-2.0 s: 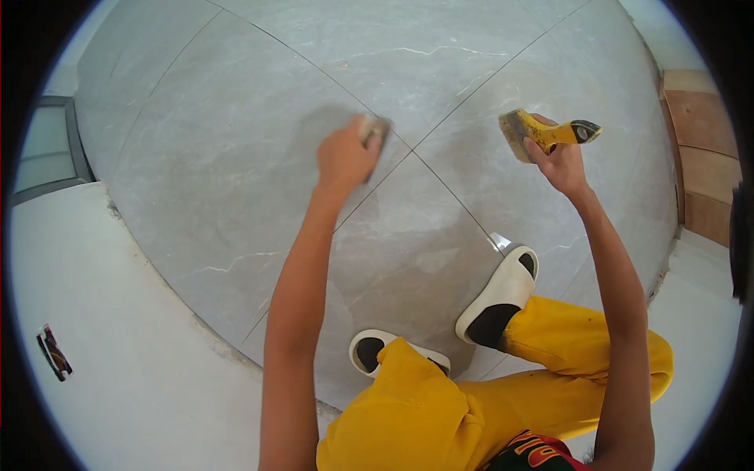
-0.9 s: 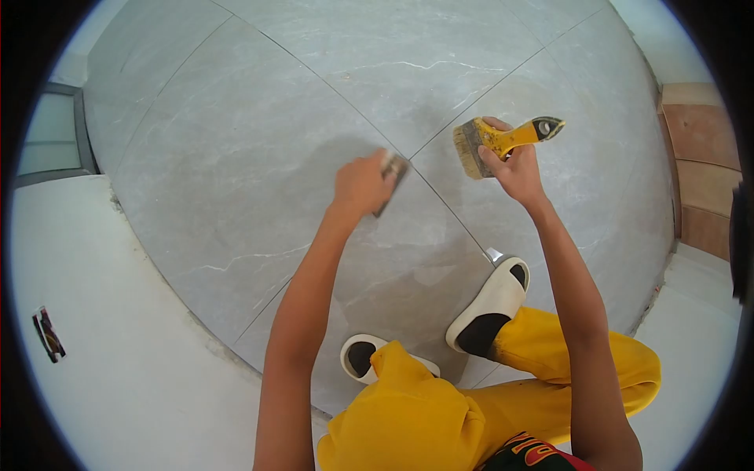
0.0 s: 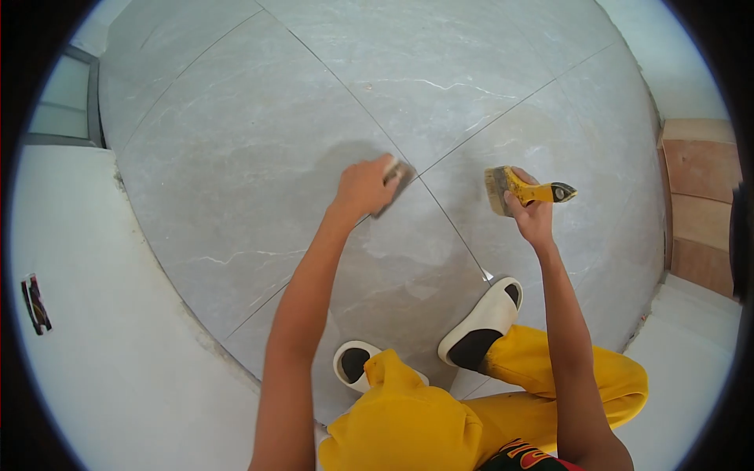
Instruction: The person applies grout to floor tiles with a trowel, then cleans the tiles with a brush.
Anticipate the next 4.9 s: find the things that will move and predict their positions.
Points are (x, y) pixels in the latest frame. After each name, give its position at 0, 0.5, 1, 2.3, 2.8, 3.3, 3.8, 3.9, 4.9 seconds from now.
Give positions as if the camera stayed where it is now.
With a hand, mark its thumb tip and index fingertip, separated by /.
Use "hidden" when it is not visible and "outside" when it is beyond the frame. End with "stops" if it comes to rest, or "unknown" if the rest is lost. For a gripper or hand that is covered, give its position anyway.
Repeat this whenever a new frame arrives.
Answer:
metal trowel with pale handle: (396, 183) (372, 203) (392, 200) (239, 252) (258, 279) (327, 212) (476, 45) (465, 42) (450, 103)
wide yellow paint brush: (522, 191) (508, 200) (501, 200) (567, 125) (456, 231) (553, 102) (398, 168) (388, 157) (572, 199)
left hand: (395, 175)/(390, 164) (366, 209)/(359, 197) (391, 198)/(386, 185) (224, 248)/(227, 241) (237, 280)/(237, 276) (325, 193)/(303, 216) (482, 38)/(466, 40) (472, 40)/(456, 42) (459, 101)/(441, 94)
right hand: (509, 195)/(514, 172) (493, 207)/(496, 181) (483, 206)/(487, 179) (568, 135)/(569, 129) (441, 253)/(436, 226) (548, 106)/(551, 108) (408, 181)/(398, 159) (404, 164)/(396, 151) (567, 197)/(569, 188)

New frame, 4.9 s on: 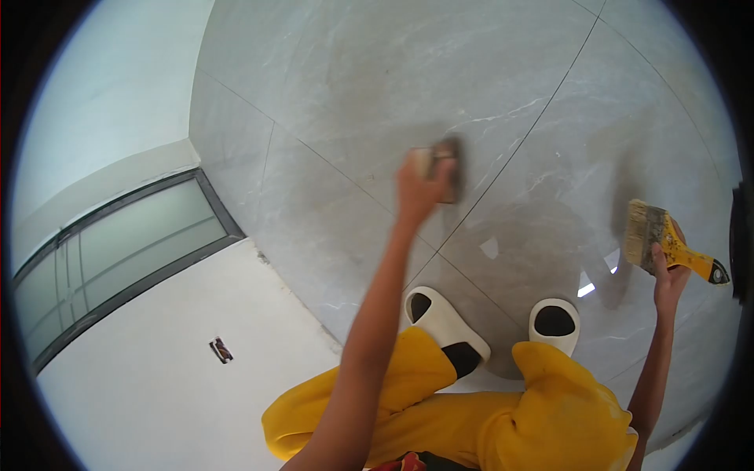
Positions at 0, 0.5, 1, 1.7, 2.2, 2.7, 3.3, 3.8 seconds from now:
metal trowel with pale handle: (443, 168) (421, 159) (451, 107) (557, 154) (652, 126) (496, 168) (697, 135) (405, 106)
wide yellow paint brush: (668, 246) (663, 244) (491, 228) (714, 236) (647, 272) hidden (599, 289) (708, 127)
left hand: (452, 160)/(431, 159) (428, 153)/(410, 151) (449, 95)/(433, 99) (559, 151)/(538, 144) (655, 121)/(639, 103) (499, 162)/(479, 164) (704, 130)/(689, 115) (394, 92)/(386, 96)
right hand: (658, 246)/(669, 222) (650, 246)/(662, 217) (502, 240)/(495, 221) (705, 230)/(708, 228) (630, 276)/(637, 257) unknown

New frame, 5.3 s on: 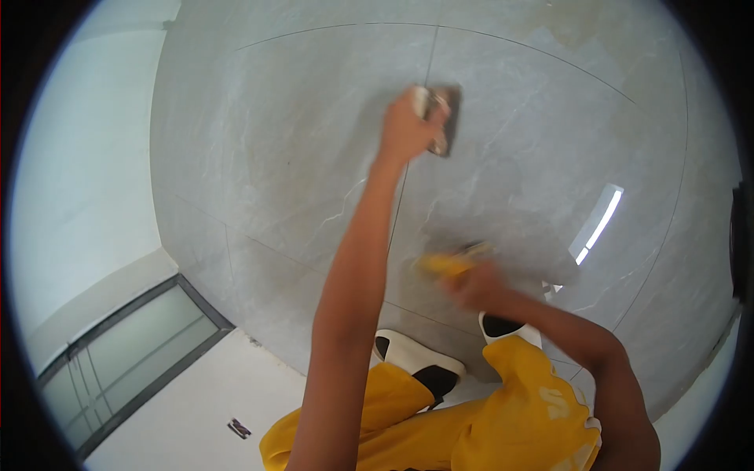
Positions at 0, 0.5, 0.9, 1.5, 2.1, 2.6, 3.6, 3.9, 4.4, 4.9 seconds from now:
metal trowel with pale handle: (439, 118) (318, 124) (413, 43) (437, 294) (326, 392) (311, 381) (463, 329) (559, 284) (649, 114) (587, 239)
wide yellow paint brush: (450, 261) outside (622, 167) (571, 207) (609, 16) (593, 67) (570, 289) (727, 197) (616, 291) (650, 304)
left hand: (442, 108)/(423, 105) (316, 119)/(301, 123) (413, 35)/(398, 26) (434, 297)/(426, 290) (323, 392)/(309, 387) (303, 381)/(284, 374) (443, 348)/(462, 328) (552, 293)/(570, 278) (641, 115)/(645, 111) (582, 241)/(598, 226)
right hand: (447, 283)/(449, 270) outside (609, 168)/(615, 157) (559, 214)/(559, 202) (601, 5)/(604, 12) (589, 89)/(590, 80) (588, 276)/(586, 256) (719, 191)/(717, 192) (617, 299)/(621, 279) (645, 314)/(651, 287)

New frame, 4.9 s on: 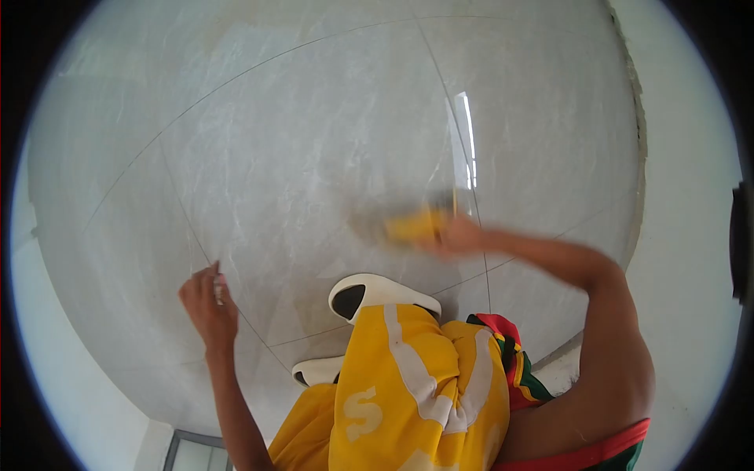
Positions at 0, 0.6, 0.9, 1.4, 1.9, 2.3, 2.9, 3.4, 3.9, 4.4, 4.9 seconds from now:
metal trowel with pale handle: (218, 280) (304, 242) (311, 231) (342, 187) (448, 5) (373, 142) (423, 194) outside (445, 109) (445, 76) outside
wide yellow paint brush: (412, 224) (463, 63) (552, 172) (557, 122) (528, 304) (449, 10) (553, 234) (494, 257) (557, 84) (542, 230) (466, 115)
left hand: (220, 282)/(218, 265) (297, 254)/(306, 236) (303, 243)/(318, 225) (335, 194)/(350, 181) (436, 7)/(446, 2) (357, 153)/(375, 136) (420, 194)/(429, 185) outside (432, 106)/(453, 103) (432, 70)/(455, 74) outside
right hand: (411, 239)/(400, 209) (438, 68)/(441, 54) (539, 167)/(546, 152) (542, 113)/(540, 100) (523, 299)/(535, 289) (436, 15)/(462, 15) (544, 226)/(554, 215) (484, 244)/(499, 239) (546, 71)/(547, 69) (534, 227)/(545, 216) (456, 104)/(478, 103)

